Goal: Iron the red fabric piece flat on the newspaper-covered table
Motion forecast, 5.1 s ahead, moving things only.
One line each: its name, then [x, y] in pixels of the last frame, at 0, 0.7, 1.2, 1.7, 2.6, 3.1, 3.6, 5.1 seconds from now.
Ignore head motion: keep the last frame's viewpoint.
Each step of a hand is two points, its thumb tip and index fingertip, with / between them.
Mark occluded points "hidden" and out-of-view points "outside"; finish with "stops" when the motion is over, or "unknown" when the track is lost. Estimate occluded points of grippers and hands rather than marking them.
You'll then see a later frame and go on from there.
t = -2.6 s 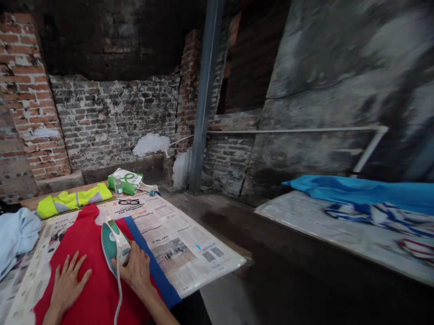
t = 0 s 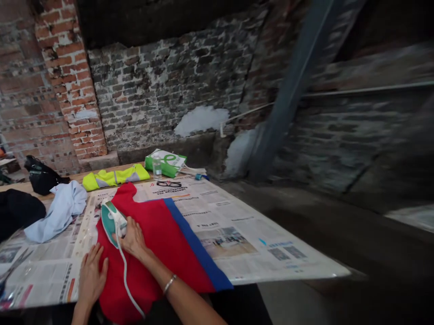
green and white iron: [113, 223] [146, 260] [156, 265] [155, 220] [158, 217] [168, 242] [171, 252] [161, 221]
left hand: [104, 258]/[102, 246] [95, 253]/[98, 241] [94, 252]/[99, 243] [98, 254]/[104, 248] [100, 255]/[104, 248] [105, 259]/[105, 249] [144, 264]/[135, 240] [146, 267]/[136, 243]
right hand: [117, 234]/[123, 224] [171, 267]/[159, 247] [176, 274]/[171, 255] [159, 227]/[168, 222] [159, 225]/[170, 222] [169, 251]/[184, 248] [173, 267]/[187, 248] [163, 232]/[173, 223]

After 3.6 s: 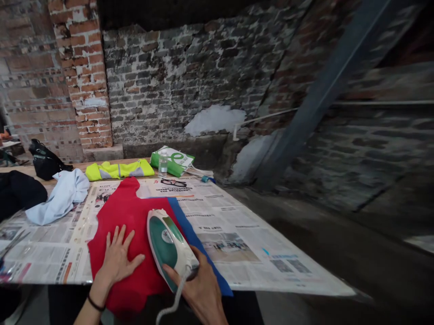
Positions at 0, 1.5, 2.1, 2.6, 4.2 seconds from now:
green and white iron: [170, 247] [162, 217] [159, 224] [154, 256] hidden
left hand: [141, 256]/[133, 232] [142, 258]/[134, 234] [143, 260]/[133, 235] [113, 249]/[110, 234] [94, 235]/[96, 226]
right hand: [169, 262]/[186, 245] [162, 227]/[174, 220] [161, 236]/[169, 227] [158, 267]/[165, 251] unknown

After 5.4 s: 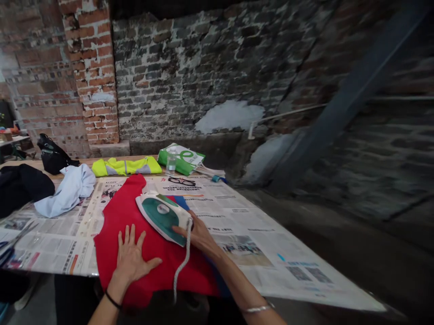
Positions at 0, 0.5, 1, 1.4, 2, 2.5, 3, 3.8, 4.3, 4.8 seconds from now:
green and white iron: [163, 217] [134, 206] [152, 194] [160, 207] [163, 225] [165, 214] [177, 241] [177, 244] [176, 250] [155, 217]
left hand: [160, 258]/[144, 231] [158, 259]/[144, 232] [158, 257]/[143, 231] [155, 257]/[142, 230] [152, 254]/[138, 228] [150, 253]/[138, 227] unknown
right hand: [173, 224]/[180, 218] [148, 214]/[147, 203] [162, 204]/[167, 196] [166, 217]/[175, 215] [172, 235]/[175, 226] [166, 221]/[174, 219] [178, 252]/[189, 246] [180, 256]/[190, 251] [183, 265]/[188, 253] [158, 226]/[165, 224]

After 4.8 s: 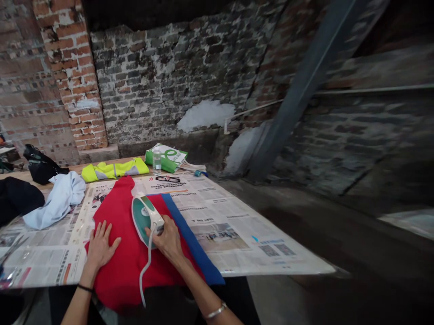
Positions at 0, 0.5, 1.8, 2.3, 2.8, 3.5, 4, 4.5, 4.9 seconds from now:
green and white iron: [146, 218] [143, 214] [153, 204] [148, 225] [140, 258] [163, 234] [152, 217] [160, 219] [162, 232]
left hand: [117, 237]/[110, 224] [112, 233]/[107, 219] [118, 238]/[111, 225] [117, 236]/[113, 227] [96, 225]/[105, 220] [115, 237]/[112, 226] stops
right hand: [148, 227]/[155, 224] [146, 222]/[154, 216] [151, 215]/[159, 206] unknown

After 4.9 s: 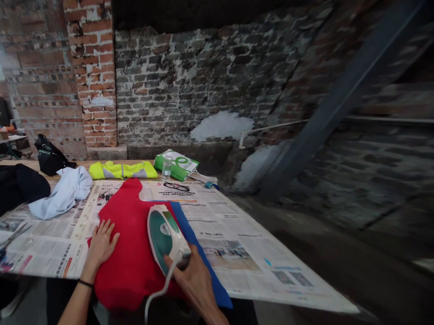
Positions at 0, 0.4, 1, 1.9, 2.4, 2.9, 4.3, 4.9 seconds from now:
green and white iron: [166, 237] [149, 237] [124, 236] [160, 213] [163, 256] [125, 248] [163, 227] [125, 225]
left hand: [116, 233]/[115, 225] [110, 228]/[108, 217] [98, 221]/[94, 209] [103, 224]/[104, 215] [103, 224]/[105, 216] [90, 221]/[93, 211] [109, 216]/[109, 209] [102, 215]/[107, 209]

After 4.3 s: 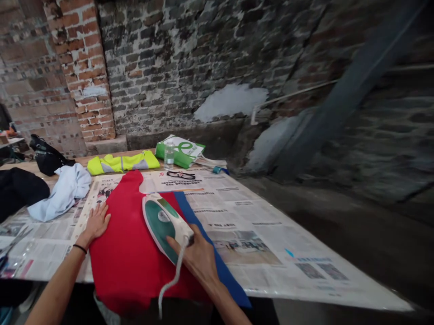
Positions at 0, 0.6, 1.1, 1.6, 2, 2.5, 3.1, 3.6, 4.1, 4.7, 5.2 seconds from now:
green and white iron: [165, 225] [124, 226] [170, 221] [171, 230] [162, 262] [123, 227] [166, 255] [151, 260] [162, 211] stops
left hand: [109, 216]/[109, 208] [102, 215]/[107, 208] [103, 214]/[107, 209] [104, 215]/[108, 210] [103, 216]/[108, 210] [102, 212]/[106, 206] [101, 213]/[106, 207] [100, 212]/[105, 206] [100, 212]/[105, 206] [104, 207]/[106, 206] [113, 196]/[110, 196]
right hand: [167, 231]/[175, 226] [129, 240]/[134, 227] [169, 229]/[181, 226] [170, 242]/[185, 238] [169, 277]/[176, 263] [128, 238]/[133, 227] [194, 265]/[181, 240] [174, 274]/[167, 249] [165, 218]/[175, 214] [198, 212]/[197, 210] [172, 195]/[172, 193]

